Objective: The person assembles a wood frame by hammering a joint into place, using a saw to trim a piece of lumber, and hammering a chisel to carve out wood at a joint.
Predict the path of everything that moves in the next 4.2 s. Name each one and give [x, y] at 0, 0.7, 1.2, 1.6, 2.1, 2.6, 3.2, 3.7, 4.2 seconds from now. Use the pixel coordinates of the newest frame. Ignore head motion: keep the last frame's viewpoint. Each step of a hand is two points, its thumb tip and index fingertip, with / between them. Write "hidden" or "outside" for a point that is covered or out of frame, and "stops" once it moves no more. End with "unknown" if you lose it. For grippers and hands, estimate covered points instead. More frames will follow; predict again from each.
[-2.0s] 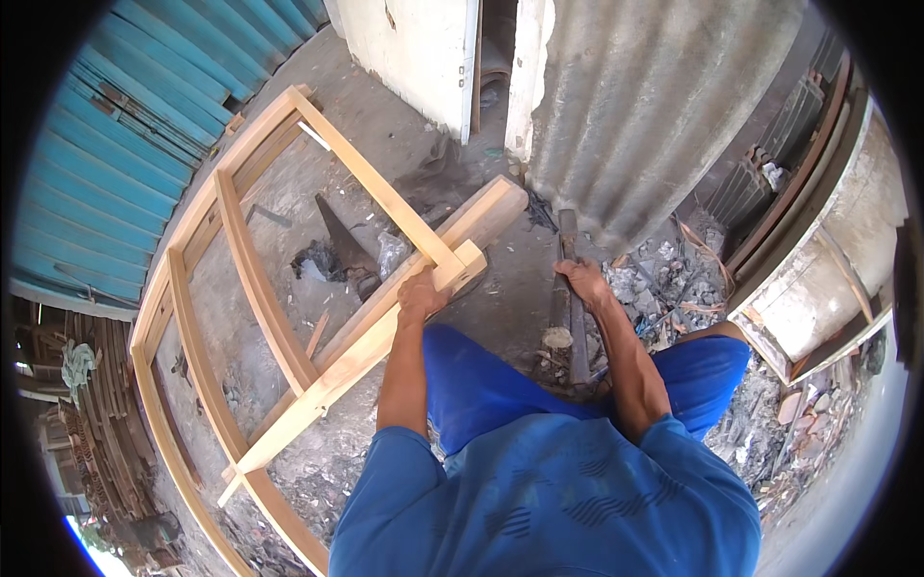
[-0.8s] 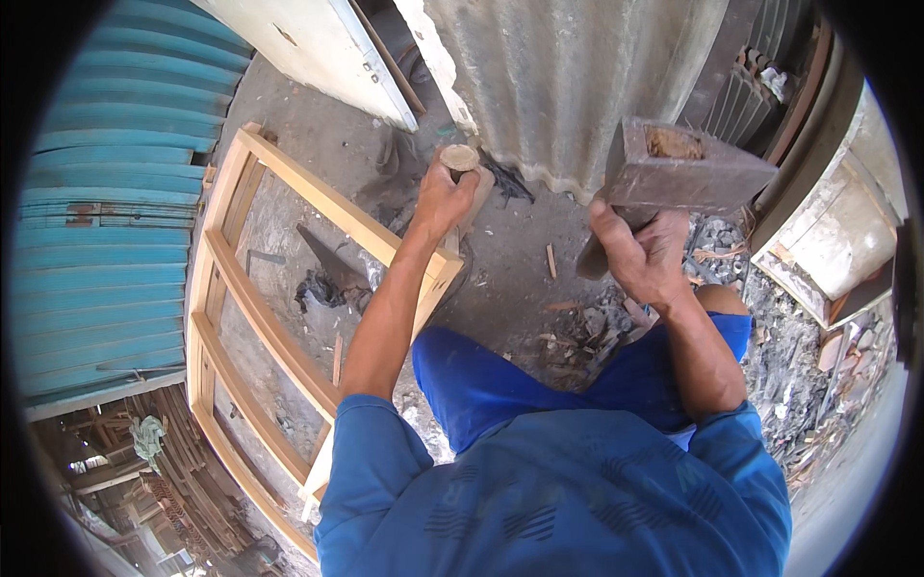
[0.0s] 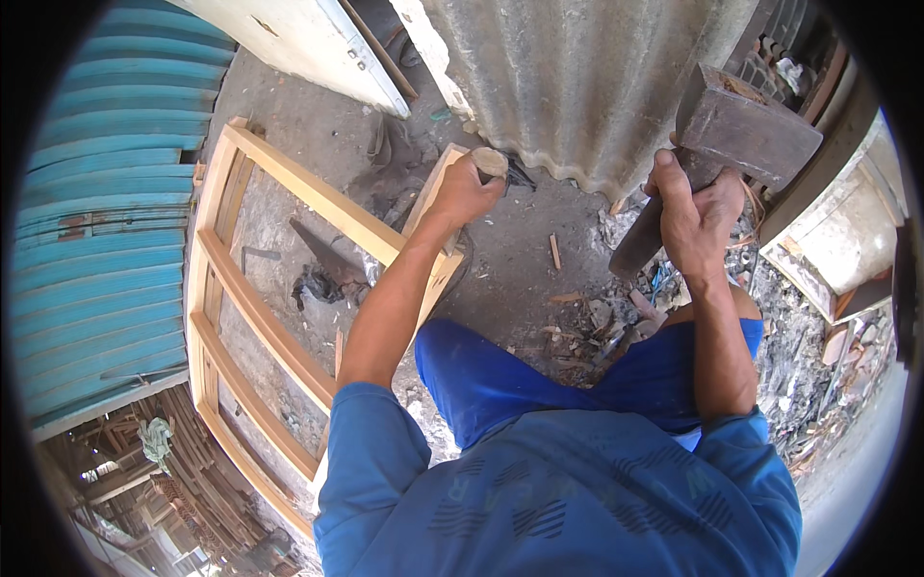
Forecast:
axe-like hammer with dark wooden handle: [710, 159] [576, 181] [592, 193] [639, 172] [660, 167] [716, 170] [691, 150] [628, 175] [555, 197]
chisel with round wooden handle: [481, 176] [505, 180] [516, 189] [449, 158] [458, 167] [465, 170] [501, 189] [505, 189] [495, 203]
left hand: [502, 177]/[495, 162] [524, 198]/[515, 175] [531, 205]/[512, 182] [473, 153]/[470, 154] [482, 161]/[475, 166] [490, 170]/[484, 164] [521, 205]/[515, 184] [518, 210]/[511, 187] [512, 214]/[505, 192]
right hand: [662, 154]/[666, 158] [571, 213]/[589, 199] [576, 222]/[591, 205] [609, 179]/[620, 174] [626, 173]/[638, 163] [679, 162]/[687, 160] [632, 155]/[640, 153] [585, 192]/[599, 177] [554, 231]/[567, 210]

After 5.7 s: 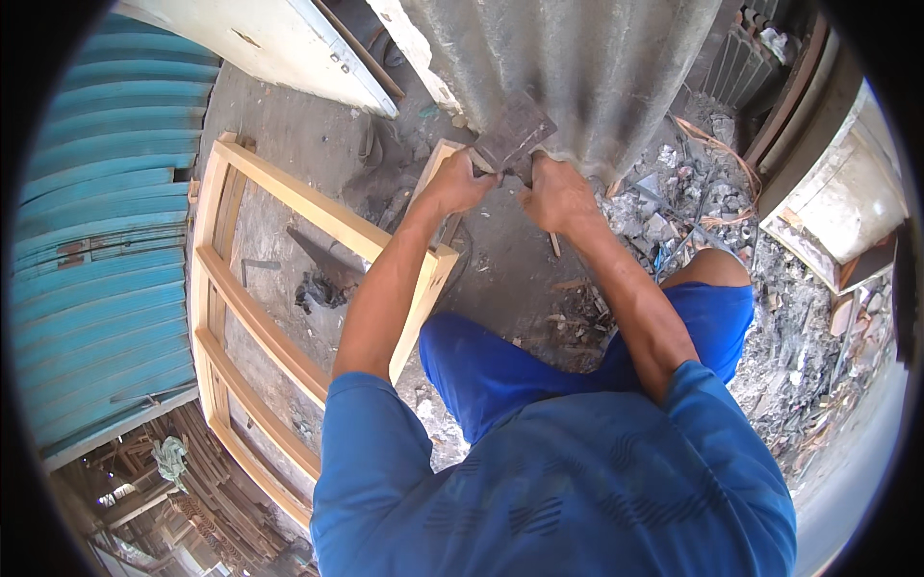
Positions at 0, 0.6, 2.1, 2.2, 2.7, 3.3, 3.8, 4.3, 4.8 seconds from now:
axe-like hammer with dark wooden handle: [523, 156] [543, 150] [622, 129] [617, 126] [542, 154] [547, 167] [567, 155] [593, 144] [608, 144]
chisel with round wooden handle: [474, 170] [462, 192] [459, 170] [470, 168] [490, 173] [485, 186] [414, 192] [369, 281] [433, 182]
left hand: [499, 176]/[491, 160] [483, 196]/[474, 182] [484, 162]/[473, 154] [492, 164]/[480, 156] [516, 183]/[506, 164] [507, 198]/[497, 177] [451, 176]/[433, 185] [433, 264]/[434, 249] [466, 162]/[453, 157]
right hand: [537, 179]/[554, 155] [533, 185]/[551, 160] [589, 137]/[602, 123] [578, 146]/[594, 128] [552, 179]/[565, 164] [541, 207]/[552, 190] [557, 189]/[567, 163] [571, 170]/[582, 151] [581, 166]/[590, 146]

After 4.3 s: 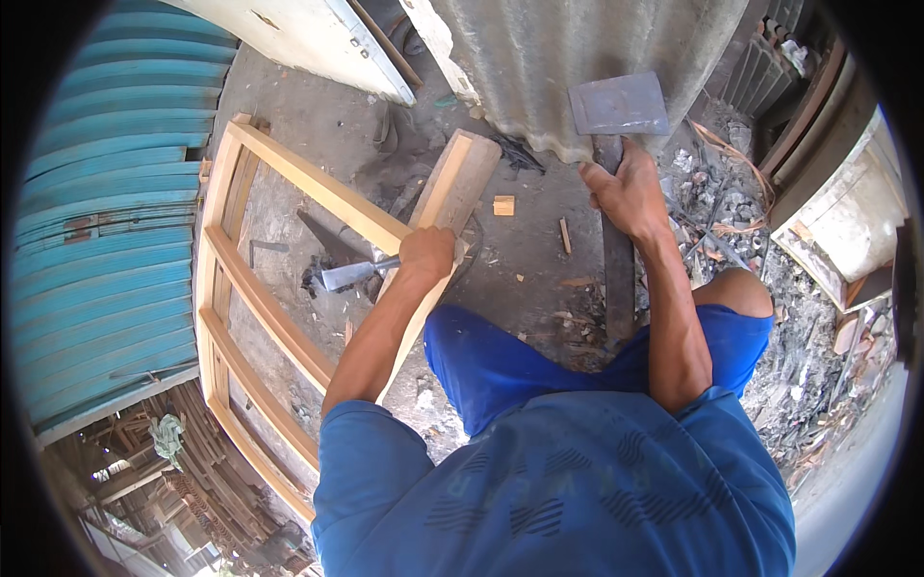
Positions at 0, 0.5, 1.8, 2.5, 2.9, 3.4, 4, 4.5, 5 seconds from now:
axe-like hammer with dark wooden handle: [611, 141] [625, 141] [590, 130] [539, 173] [603, 135] [536, 123] [502, 163] [526, 128] [537, 126]
chisel with round wooden handle: [378, 267] [449, 171] [487, 182] [427, 190] [427, 175] [433, 177] [432, 185] [455, 175] [447, 184]
left hand: [443, 253]/[445, 238] [483, 152]/[470, 147] [508, 189]/[501, 181] [460, 169]/[454, 170] [450, 147]/[448, 149] [456, 162]/[452, 160] [461, 167]/[454, 166] [477, 169]/[474, 166] [470, 175]/[464, 172]
right hand: [587, 166]/[598, 148] [597, 161]/[607, 143] [558, 166]/[572, 143] [538, 209]/[543, 179] [577, 161]/[590, 132] [528, 162]/[538, 145] [516, 188]/[520, 163] [523, 161]/[536, 135] [526, 163]/[536, 135]

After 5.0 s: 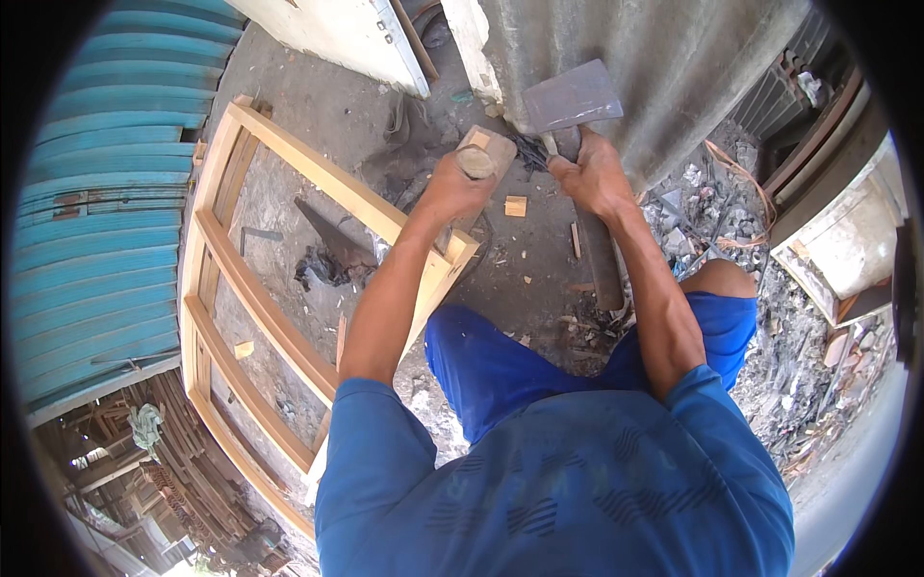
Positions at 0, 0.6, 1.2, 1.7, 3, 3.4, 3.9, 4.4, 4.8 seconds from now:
axe-like hammer with dark wooden handle: [569, 127] [642, 114] [523, 149] [557, 144] [603, 171] [549, 204] [514, 222] [495, 250] [526, 298]
chisel with round wooden handle: [469, 176] [449, 174] [456, 166] [386, 215] [412, 318] [461, 280] [491, 319] [458, 294] [405, 280]
left hand: [495, 169]/[487, 166] [475, 155]/[470, 156] [479, 162]/[475, 160] [402, 191]/[399, 186] [460, 277]/[434, 251] [476, 250]/[466, 241] [524, 289]/[518, 281] [469, 303]/[444, 287] [382, 262]/[383, 263]
right hand: [555, 163]/[565, 135] [603, 123]/[613, 118] [533, 191]/[539, 162] [526, 178]/[536, 144] [587, 216]/[582, 180] [523, 224]/[533, 219] [490, 240]/[498, 233] [469, 275]/[477, 262] [504, 321]/[516, 301]

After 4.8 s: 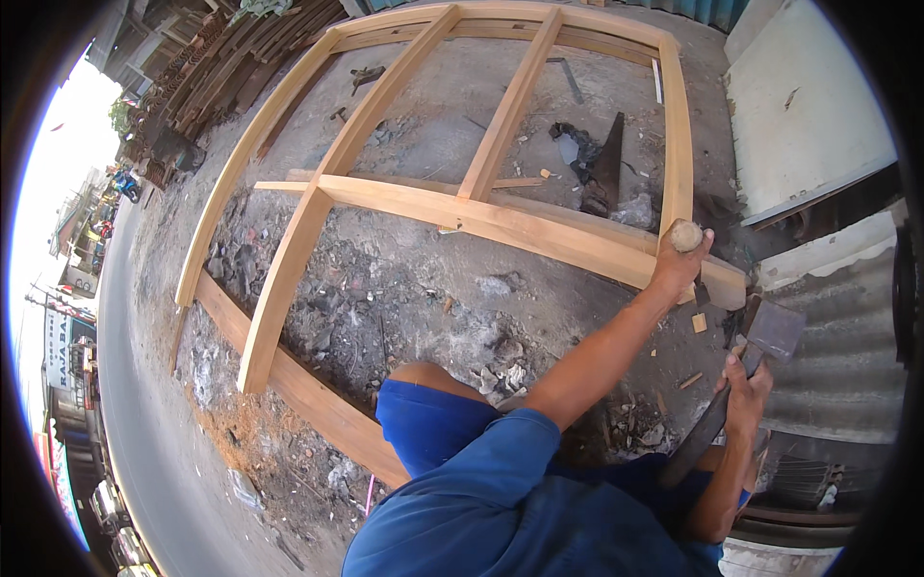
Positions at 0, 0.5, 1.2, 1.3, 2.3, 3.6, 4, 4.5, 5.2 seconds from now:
axe-like hammer with dark wooden handle: [752, 361] [743, 381] hidden hidden [751, 117] [849, 279] hidden [723, 218] [722, 254]
chisel with round wooden handle: [690, 257] [655, 256] [662, 249] [662, 249] [670, 250] [677, 237] [680, 233] [683, 239] [690, 266]
left hand: [707, 236]/[700, 235] [664, 237]/[657, 232] [668, 228]/[653, 217] [668, 228]/[653, 217] [682, 241]/[676, 230] [686, 215]/[681, 216] [695, 216]/[689, 214] [697, 221]/[692, 219] [709, 259]/[705, 253]
right hand: [732, 353]/[734, 355] [714, 403]/[719, 394] [861, 393]/[875, 354] [865, 394]/[877, 353] [722, 209]/[732, 174] [812, 302]/[822, 284] unknown

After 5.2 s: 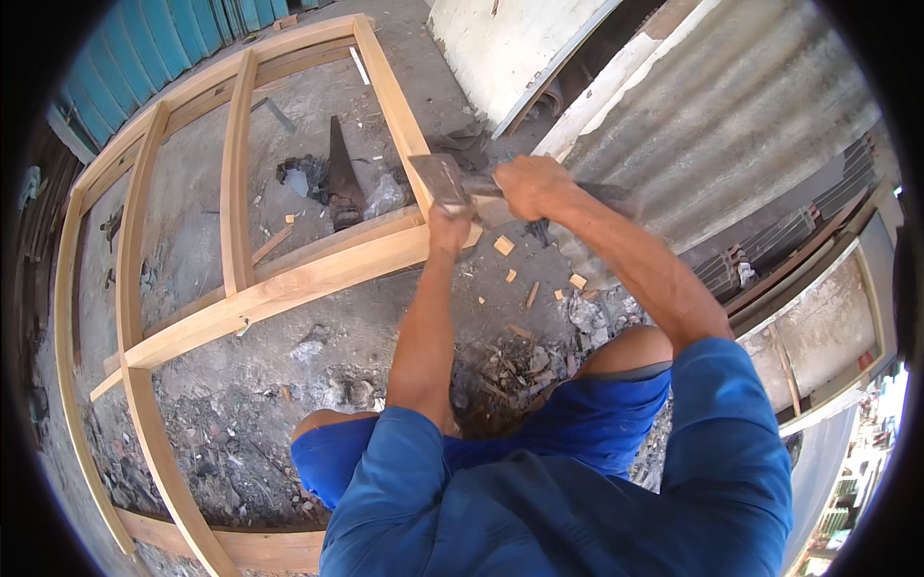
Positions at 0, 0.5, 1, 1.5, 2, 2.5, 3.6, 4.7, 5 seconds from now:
axe-like hammer with dark wooden handle: [471, 185] [584, 170] [635, 186] [485, 228] [596, 219] [662, 193] [602, 224] [699, 199] [703, 195]
chisel with round wooden handle: [456, 211] [426, 185] [439, 209] [453, 246] [615, 283] [633, 246] [593, 245] [432, 199] [427, 199]
left hand: [470, 193]/[463, 190] [415, 155]/[408, 162] [432, 180]/[425, 184] [476, 233]/[466, 227] [628, 283]/[641, 266] [468, 245]/[451, 204] [485, 244]/[472, 196] [436, 182]/[433, 184] [431, 174]/[426, 179]
right hand: [517, 194]/[516, 182] [568, 214]/[571, 198] [604, 217]/[605, 199] [528, 252]/[527, 235] [592, 220]/[583, 227] [648, 216]/[630, 207] [597, 201]/[588, 205] [660, 210]/[659, 184] [665, 205]/[665, 178]

